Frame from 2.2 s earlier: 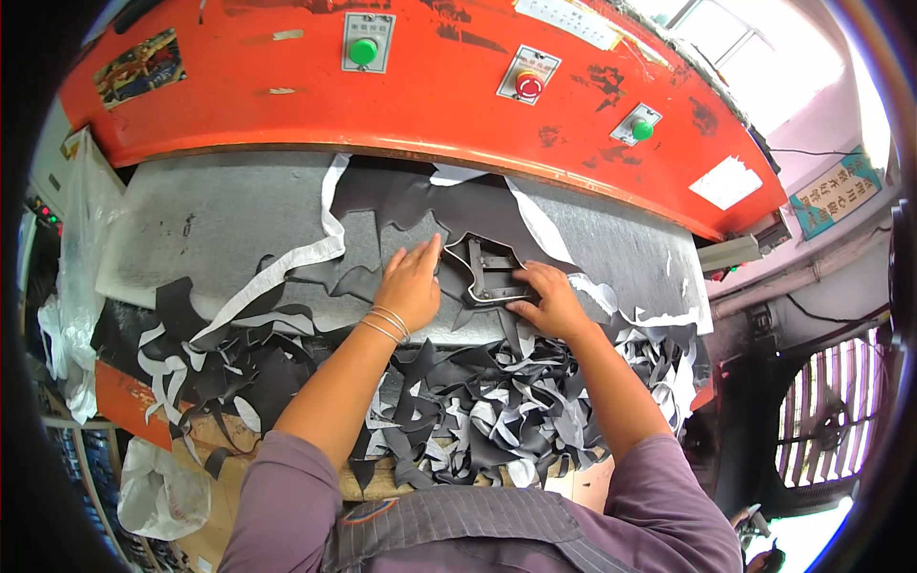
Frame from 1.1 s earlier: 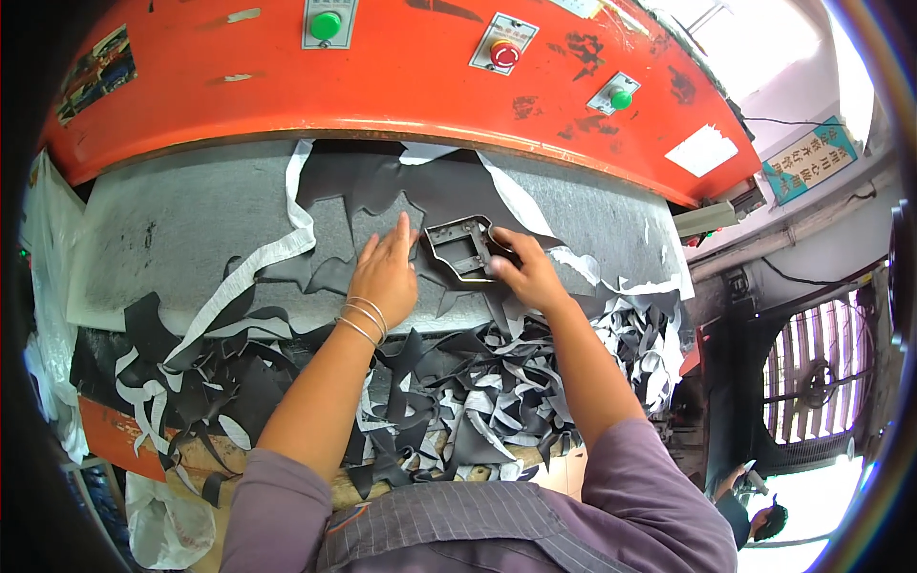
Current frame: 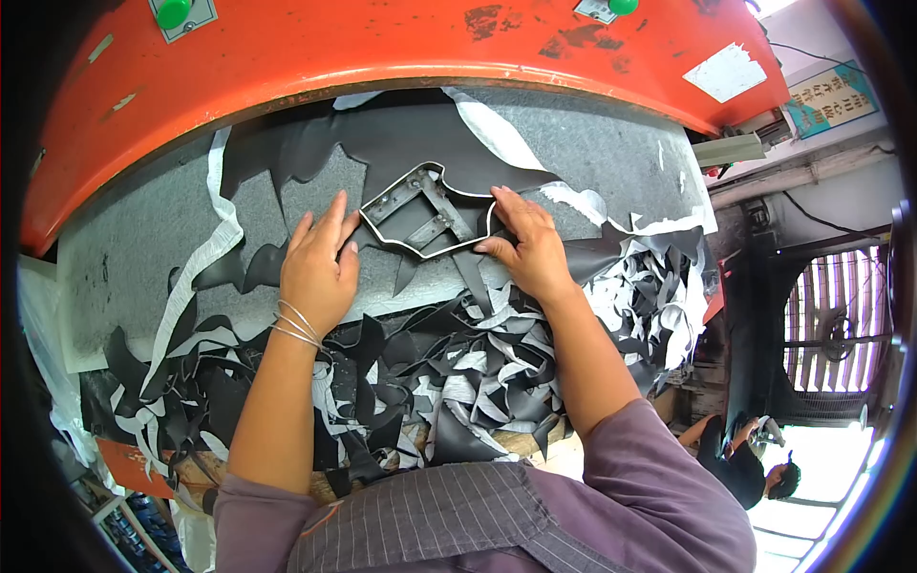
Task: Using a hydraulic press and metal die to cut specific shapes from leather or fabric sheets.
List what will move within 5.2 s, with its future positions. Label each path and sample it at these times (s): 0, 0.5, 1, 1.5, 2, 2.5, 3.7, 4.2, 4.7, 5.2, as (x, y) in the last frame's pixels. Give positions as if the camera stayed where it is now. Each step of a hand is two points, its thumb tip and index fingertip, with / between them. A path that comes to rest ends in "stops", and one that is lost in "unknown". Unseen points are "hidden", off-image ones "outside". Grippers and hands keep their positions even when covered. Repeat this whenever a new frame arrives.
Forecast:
angular metal cutting die: (427, 212) (425, 212) (433, 250) hidden hidden hidden (665, 293) (616, 309) (616, 309) (599, 303)
black leather sheet with white edges: (394, 140) (394, 140) (394, 140) hidden hidden hidden (398, 206) (410, 205) (422, 205) (411, 194)
black cut leather piece: hidden hidden hidden hidden hidden hidden (444, 271) (447, 260) (254, 298) (258, 282)
right hand: (477, 249)/(496, 188) (476, 247)/(496, 188) (619, 216)/(631, 178) (814, 212)/(814, 177) (492, 369)/(500, 332) (538, 284)/(540, 234) (662, 317)/(662, 318) (521, 274)/(516, 246) (513, 270)/(507, 235) (621, 288)/(621, 284)

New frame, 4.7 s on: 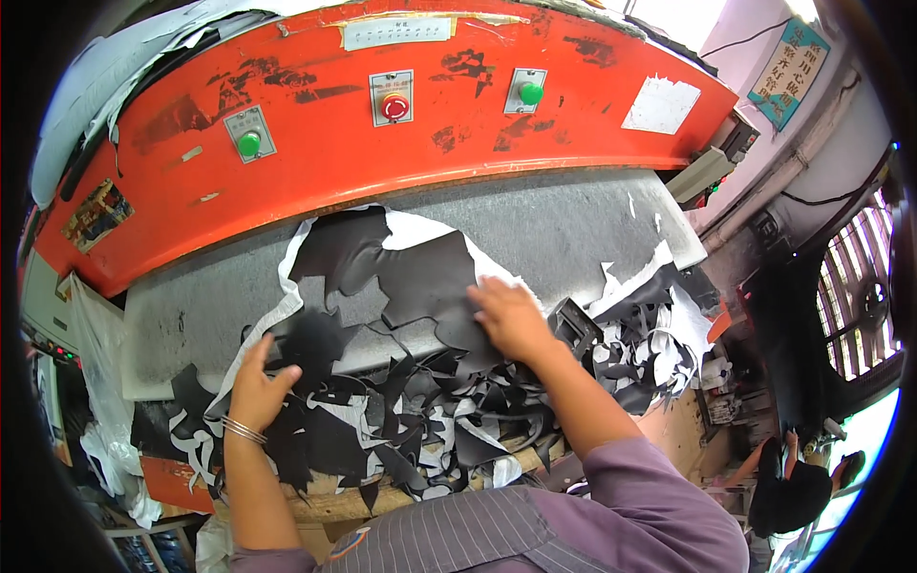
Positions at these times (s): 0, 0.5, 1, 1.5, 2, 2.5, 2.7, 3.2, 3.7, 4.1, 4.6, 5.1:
angular metal cutting die: (575, 327) (572, 331) (473, 264) (447, 278) (450, 280) (453, 278) (461, 281) (467, 282) (466, 277) (469, 267) (474, 260) (466, 272)
black leather sheet with white edges: (423, 272) (420, 270) (414, 253) (399, 253) (412, 243) stops
left hand: (292, 361)/(273, 337) (399, 284)/(386, 298) (398, 284)/(382, 270) (396, 296)/(385, 280) (396, 291)/(388, 279) (392, 296)/(384, 273) (401, 301)/(398, 268) (437, 337)/(427, 292) (439, 340)/(429, 289) (440, 333)/(426, 278) (453, 337)/(429, 283) (468, 350)/(438, 302)
right hand: (492, 311)/(484, 286) (593, 317)/(595, 315) (512, 270)/(526, 240) (463, 252)/(428, 239) (430, 253)/(402, 248) (488, 276)/(494, 274) (496, 285)/(502, 282) (498, 323)/(506, 282) (494, 319)/(502, 274) (511, 307)/(518, 254) (508, 305)/(507, 252) (510, 304)/(500, 260)

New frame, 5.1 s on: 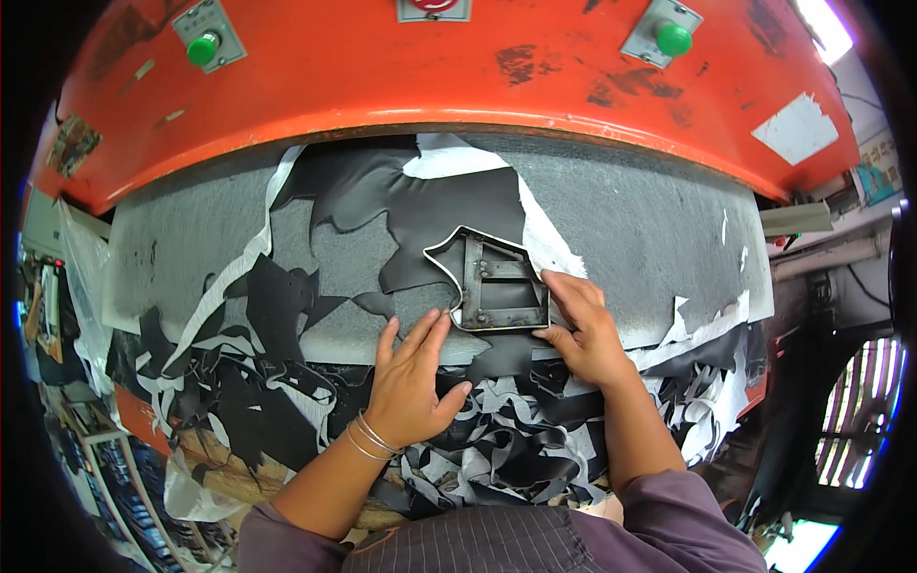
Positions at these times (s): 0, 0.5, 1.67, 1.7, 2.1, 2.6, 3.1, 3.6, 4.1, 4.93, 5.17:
angular metal cutting die: (490, 281) (490, 280) (454, 263) (455, 263) (476, 251) (490, 266) (482, 249) (488, 258) (484, 270) (493, 287) (496, 283)
left hand: (464, 387)/(439, 316) (457, 385)/(433, 320) (445, 378)/(429, 353) (442, 379)/(428, 356) (413, 298)/(407, 273) (427, 307)/(431, 283) (418, 288)/(420, 260) (415, 266)/(419, 237) (392, 299)/(386, 280) stops
right hand: (539, 334)/(545, 274) (532, 333)/(536, 273) (466, 293)/(448, 269) (470, 295)/(458, 252) (505, 316)/(525, 269) (532, 324)/(535, 294) (537, 302)/(541, 277) (538, 305)/(543, 285) (482, 234)/(479, 216) (510, 256)/(518, 253) (509, 249)/(515, 245)

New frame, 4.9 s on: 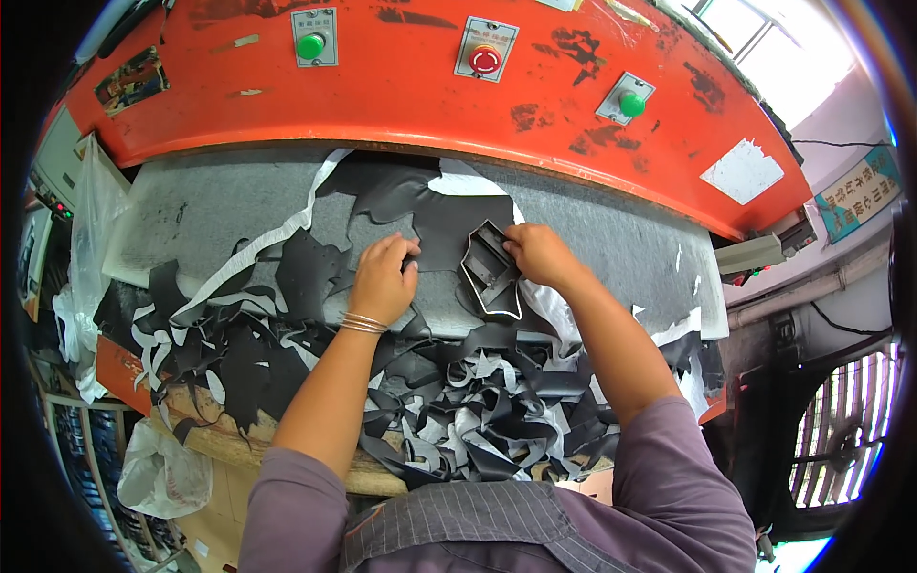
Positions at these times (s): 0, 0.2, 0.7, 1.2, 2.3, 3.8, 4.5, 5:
angular metal cutting die: (490, 271) (493, 267) (479, 242) (556, 275) (490, 288) (536, 275) (581, 430) (581, 430)
half-moon metal cutting die: hidden hidden hidden hidden hidden hidden outside (551, 54)
left hand: (411, 266)/(411, 252) (413, 263)/(414, 250) (415, 261)/(417, 247) (490, 311)/(488, 287) (430, 287)/(440, 248) (448, 331)/(452, 317) (387, 356)/(382, 325) (402, 441)/(386, 408)
right hand: (505, 245)/(511, 246) (505, 239)/(509, 240) (513, 235)/(517, 210) (569, 289)/(580, 268) (519, 335)/(534, 304) (560, 330)/(571, 317) (635, 411)/(631, 375) unknown

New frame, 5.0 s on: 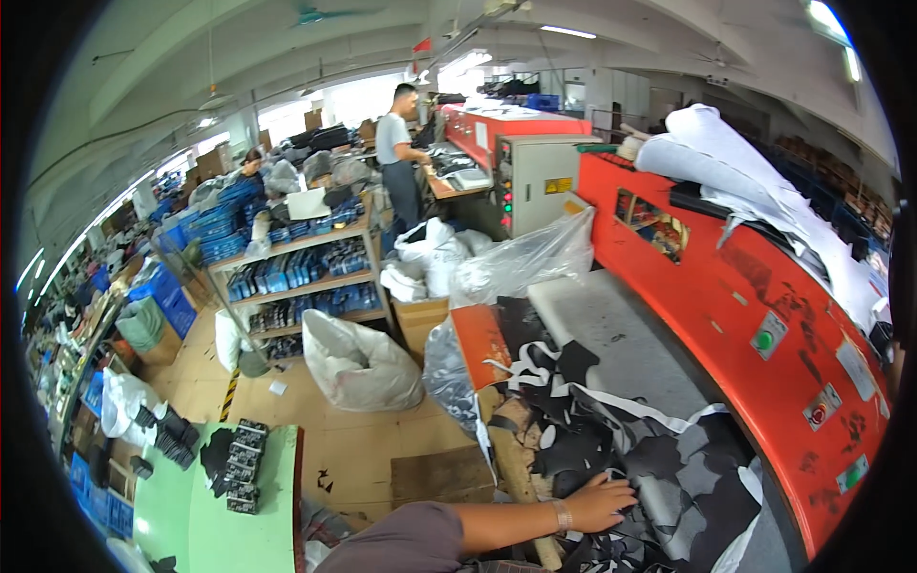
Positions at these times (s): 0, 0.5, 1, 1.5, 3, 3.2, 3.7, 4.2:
half-moon metal cutting die: (822, 404) (769, 464) (717, 507) (716, 507) (718, 504) (715, 509) hidden hidden
left hand: (618, 520)/(634, 501) (697, 485)/(694, 482) (703, 480)/(714, 478) (707, 486)/(714, 483) (705, 497)/(717, 490) (702, 499)/(714, 491) (698, 376)/(695, 380) (575, 534)/(569, 530)

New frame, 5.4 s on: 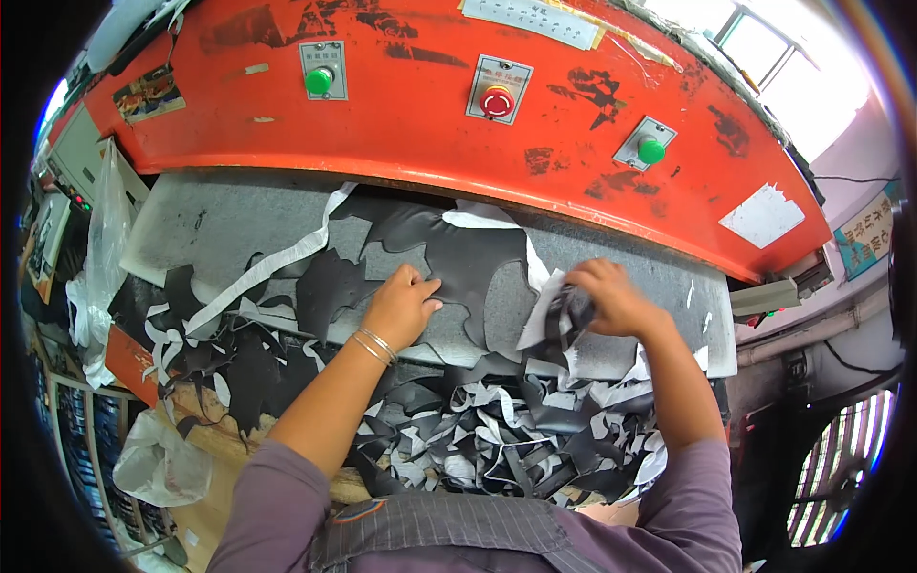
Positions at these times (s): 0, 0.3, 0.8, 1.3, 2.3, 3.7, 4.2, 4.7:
half-moon metal cutting die: (567, 315) (504, 268) (481, 261) (480, 258) hidden (646, 320) (643, 340) (542, 346)
black leather sheet with white edges: (461, 255) (443, 242) (443, 242) (443, 242) (443, 242) (443, 242) (430, 240) (436, 251)
left hand: (437, 309)/(436, 285) (433, 311)/(433, 293) (435, 310)/(426, 284) (433, 305)/(429, 282) (367, 498)/(355, 493) (507, 318)/(495, 287) (505, 353)/(489, 349) (483, 382)/(478, 370)
right hand: (591, 315)/(565, 280) (541, 275)/(504, 231) (508, 268)/(511, 221) (513, 263)/(528, 223) (617, 348)/(637, 334) (631, 335)/(657, 296) (639, 367)/(663, 343) (562, 382)/(577, 335)

